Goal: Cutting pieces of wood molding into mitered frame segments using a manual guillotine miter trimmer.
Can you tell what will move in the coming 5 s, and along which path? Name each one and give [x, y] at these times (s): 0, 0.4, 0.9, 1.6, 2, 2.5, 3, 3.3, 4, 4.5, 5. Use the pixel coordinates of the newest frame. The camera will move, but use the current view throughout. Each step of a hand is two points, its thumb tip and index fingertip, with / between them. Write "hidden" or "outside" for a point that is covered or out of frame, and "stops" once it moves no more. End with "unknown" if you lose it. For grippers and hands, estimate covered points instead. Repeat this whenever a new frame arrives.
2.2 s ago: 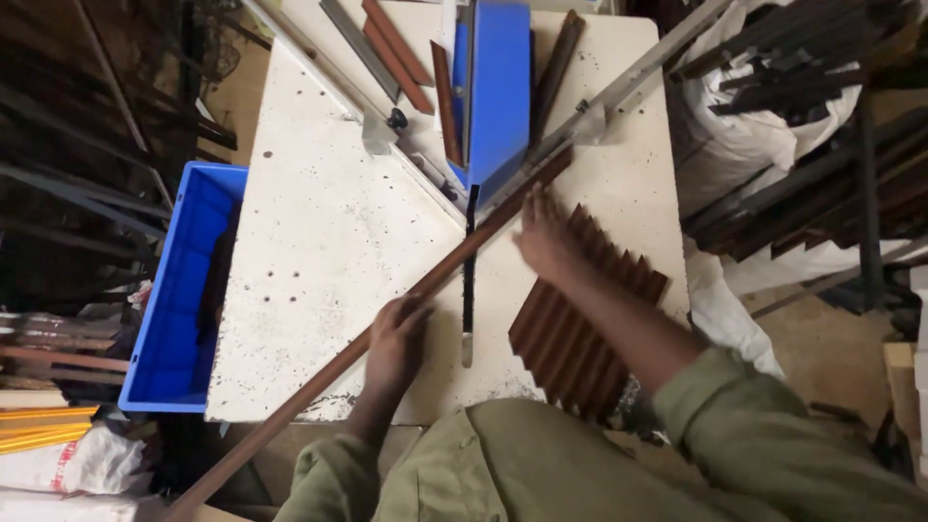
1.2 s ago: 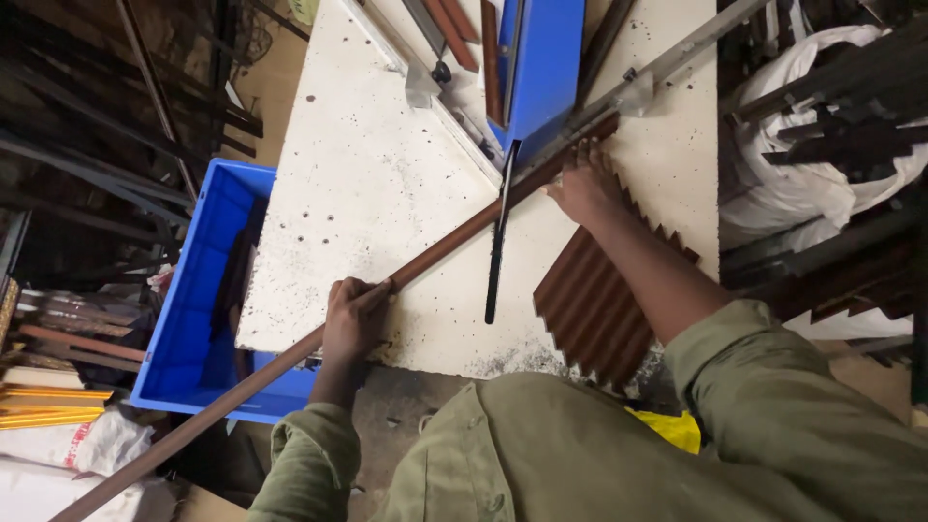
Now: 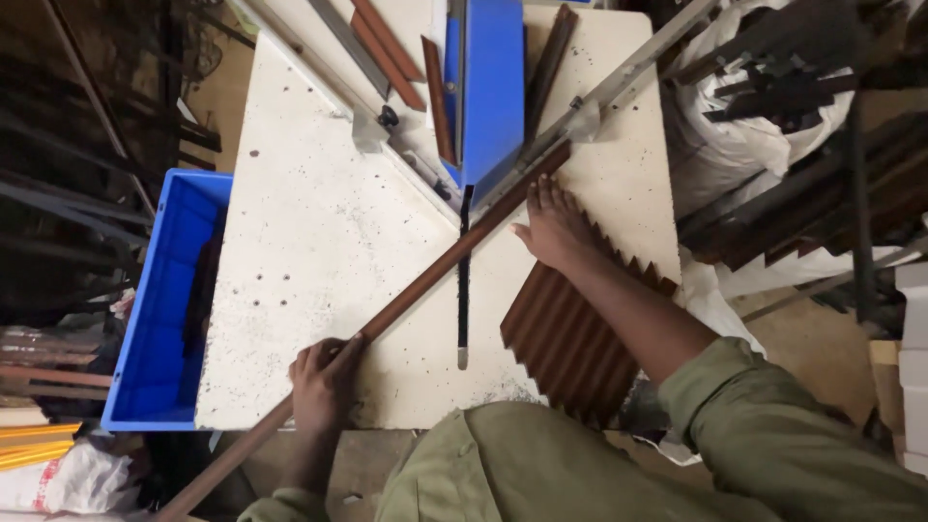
brown wood molding strip: [362, 336] [362, 314] [309, 360] [400, 322] [418, 299] [450, 257] [453, 240] [402, 282] [480, 280] [511, 210] [518, 198]
short brown molding segment: hidden hidden hidden hidden hidden hidden hidden [515, 187] [553, 267] [537, 268] [537, 268]
short brown molding segment: hidden hidden [514, 214] [544, 287] stops
left hand: [353, 359]/[361, 330] [353, 332]/[357, 310] [356, 331]/[359, 312] [415, 321]/[412, 294] [327, 404]/[310, 372] [363, 342]/[361, 324] [361, 323]/[364, 309] [361, 328]/[361, 312] [437, 322]/[444, 305] [415, 331]/[408, 306] [323, 328]/[318, 307]
right hand: [513, 225]/[534, 184] [502, 206]/[535, 159] [506, 241]/[514, 188] [501, 238]/[519, 202] [493, 256]/[512, 221] [520, 208]/[539, 173] [502, 206]/[527, 179] [524, 199]/[533, 182] [561, 288]/[548, 255] [526, 220]/[535, 184] [519, 213]/[542, 170]

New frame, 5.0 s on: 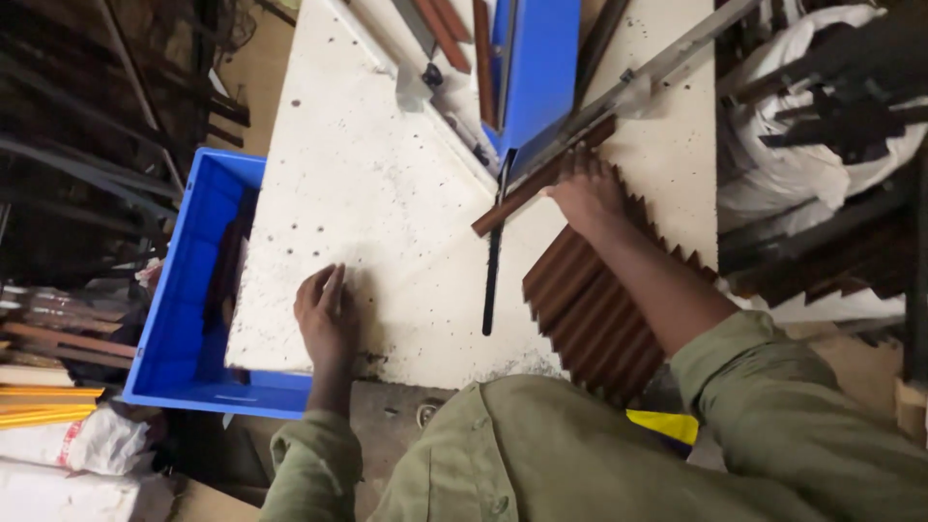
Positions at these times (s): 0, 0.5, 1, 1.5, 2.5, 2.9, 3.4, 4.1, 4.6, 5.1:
brown wood molding strip: [544, 177] [544, 181] [515, 231] [451, 170] [447, 118] [384, 173] [191, 328] stops
short brown molding segment: [555, 249] [555, 249] [555, 249] [555, 249] [555, 249] [569, 233] [462, 209] [452, 158] [422, 172] [225, 305]
short brown molding segment: [563, 262] [563, 262] [563, 262] [563, 262] [563, 262] [563, 262] [563, 262] [563, 262] [573, 238] [463, 220]
left hand: [344, 289]/[341, 267] [347, 286]/[345, 268] [398, 282]/[405, 265] [466, 194]/[455, 159] [477, 161]/[454, 110] [438, 203]/[437, 177] [469, 224]/[459, 187] [479, 184]/[448, 122] [473, 176]/[456, 142] [428, 259]/[418, 225]
right hand: [545, 191]/[572, 150] [583, 168]/[584, 166] [586, 237]/[575, 217] [611, 279]/[607, 254] [624, 223]/[614, 207] [616, 191]/[609, 180] [537, 246]/[533, 226] [658, 273]/[656, 256] [639, 220]/[614, 200] [556, 236]/[545, 216]

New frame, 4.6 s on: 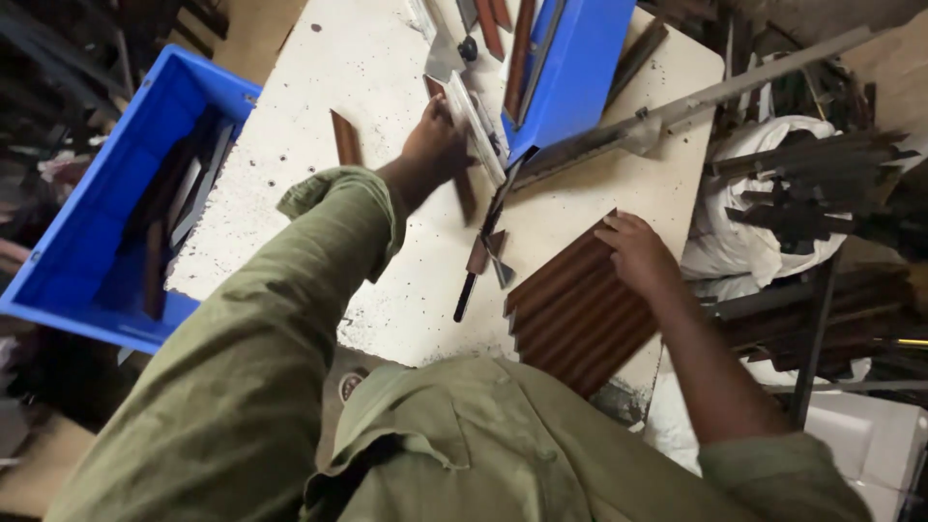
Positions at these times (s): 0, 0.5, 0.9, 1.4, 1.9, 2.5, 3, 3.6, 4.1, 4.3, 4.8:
short brown molding segment: [452, 152] [246, 235] stops
short brown molding segment: [563, 257] [469, 211] [459, 175] [479, 152] [473, 139] [278, 222] [264, 224] stops
short brown molding segment: [570, 271] [570, 271] [570, 271] [570, 271] [570, 271] [496, 232] [452, 189] [466, 149] [440, 166] [370, 230] [316, 194]
short brown molding segment: [574, 287] [574, 287] [574, 287] [574, 287] [574, 287] [574, 287] [574, 287] [574, 287] [553, 306] [561, 299] [444, 203]
left hand: [474, 171]/[466, 133] [414, 241]/[411, 204] [454, 181]/[457, 145] [484, 189]/[468, 116] [480, 177]/[471, 107] [382, 254]/[380, 228] [444, 185]/[448, 149] [484, 183]/[464, 109] [461, 192]/[454, 139] [383, 257]/[388, 206] [452, 219]/[442, 184]
right hand: [619, 255]/[600, 230] [541, 250]/[536, 228] [600, 308]/[607, 288] [649, 311]/[656, 290] [613, 269]/[610, 241] [567, 251]/[568, 235] [603, 329]/[605, 316] [656, 330]/[659, 317] [616, 274]/[606, 255] [620, 265]/[617, 253] [555, 291]/[556, 274]

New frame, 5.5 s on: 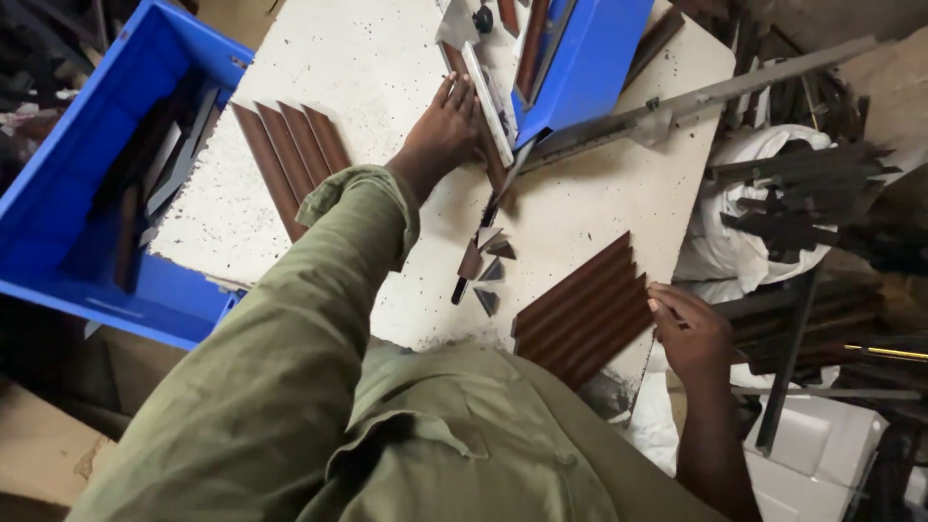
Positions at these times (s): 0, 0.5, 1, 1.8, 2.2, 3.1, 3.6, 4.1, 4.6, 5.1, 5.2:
short brown molding segment: [477, 123] [427, 138] [306, 180] stops
short brown molding segment: [571, 277] [557, 302] [457, 200] [466, 140] [467, 119] [320, 162] stops
short brown molding segment: [576, 293] [576, 293] [576, 293] [576, 293] [576, 293] [440, 189] [462, 149] [469, 127] [455, 140] [335, 154] [339, 156]
short brown molding segment: [581, 307] [581, 307] [581, 307] [581, 307] [581, 307] [581, 307] [581, 307] [581, 307] [565, 323] [486, 220] [447, 206]
left hand: [485, 162]/[475, 92] [453, 186]/[452, 136] [443, 231]/[434, 186] [469, 173]/[457, 96] [473, 159]/[462, 82] [437, 219]/[438, 176] [461, 185]/[455, 122] [474, 160]/[463, 91] [453, 153]/[453, 145] [391, 213]/[408, 184] [425, 218]/[429, 180]
right hand: [650, 302]/[651, 288] [610, 274]/[601, 258] [528, 239]/[527, 221] [656, 317]/[660, 300] [626, 303]/[625, 280] [521, 246]/[523, 227] [628, 326]/[630, 313] [634, 316]/[637, 300] [622, 296]/[607, 279] [546, 270]/[549, 252] [519, 263]/[521, 249]

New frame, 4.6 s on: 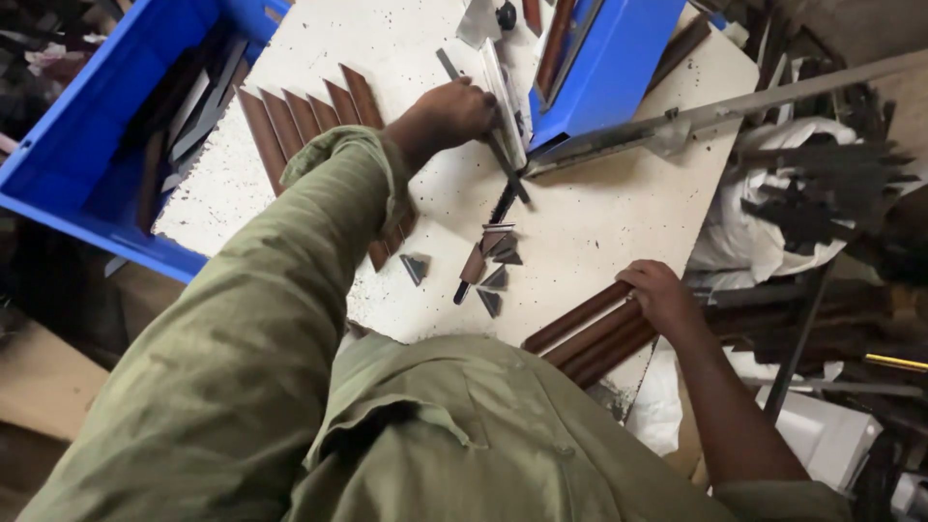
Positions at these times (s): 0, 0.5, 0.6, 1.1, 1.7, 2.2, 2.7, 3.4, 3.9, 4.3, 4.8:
short brown molding segment: [483, 128] [368, 126] [348, 136] stops
short brown molding segment: [577, 316] [516, 214] [478, 196] [489, 161] [497, 173] [487, 177] [488, 173] [487, 171] [487, 171] [483, 174] [491, 165]
left hand: [480, 140]/[481, 132] [418, 191]/[437, 165] [450, 199]/[457, 163] [462, 141]/[478, 114] [449, 187]/[471, 147] [426, 177]/[461, 148] [443, 176]/[462, 145] [447, 172]/[464, 141] [446, 172]/[465, 141] [440, 177]/[466, 142] [451, 179]/[471, 130]
right hand: [634, 295]/[621, 277] [563, 261]/[567, 245] [539, 251]/[542, 237] [618, 329]/[622, 317] [657, 178]/[665, 170] [647, 133]/[657, 130] [651, 124]/[663, 131] [652, 121]/[664, 126] [652, 124]/[666, 126] [647, 118]/[654, 113] [670, 171]/[684, 171]

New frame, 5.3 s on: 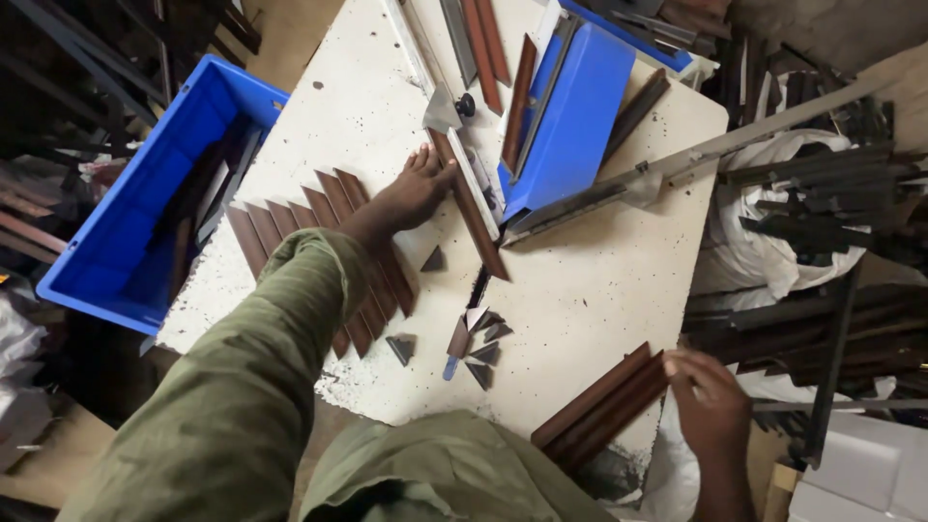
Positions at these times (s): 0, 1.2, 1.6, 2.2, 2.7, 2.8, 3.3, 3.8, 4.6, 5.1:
short brown molding segment: [468, 203] [471, 211] [410, 205] [359, 192] stops
short brown molding segment: [590, 391] [579, 396] [568, 374] [432, 248] [451, 198] [451, 200] [459, 172] [456, 210] [335, 198] [335, 198]
short brown molding segment: [606, 402] [606, 402] [606, 402] [606, 402] [606, 402] [606, 402] [606, 402] [599, 364] [456, 206] [467, 188]
left hand: [444, 197]/[452, 158] [456, 202]/[458, 194] [411, 221]/[415, 179] [442, 265]/[431, 226] [441, 199]/[447, 168] [442, 202]/[446, 164] [467, 192]/[458, 142] [443, 186]/[465, 183] [436, 227]/[445, 194] [451, 207]/[445, 158]
right hand: [668, 366]/[669, 357] [629, 374]/[613, 357] [633, 361]/[623, 350] [505, 319]/[501, 294] [571, 378]/[573, 360] [579, 375]/[581, 357] [630, 368]/[635, 351] [638, 360]/[629, 338] [577, 337]/[586, 316] [646, 396]/[629, 370]

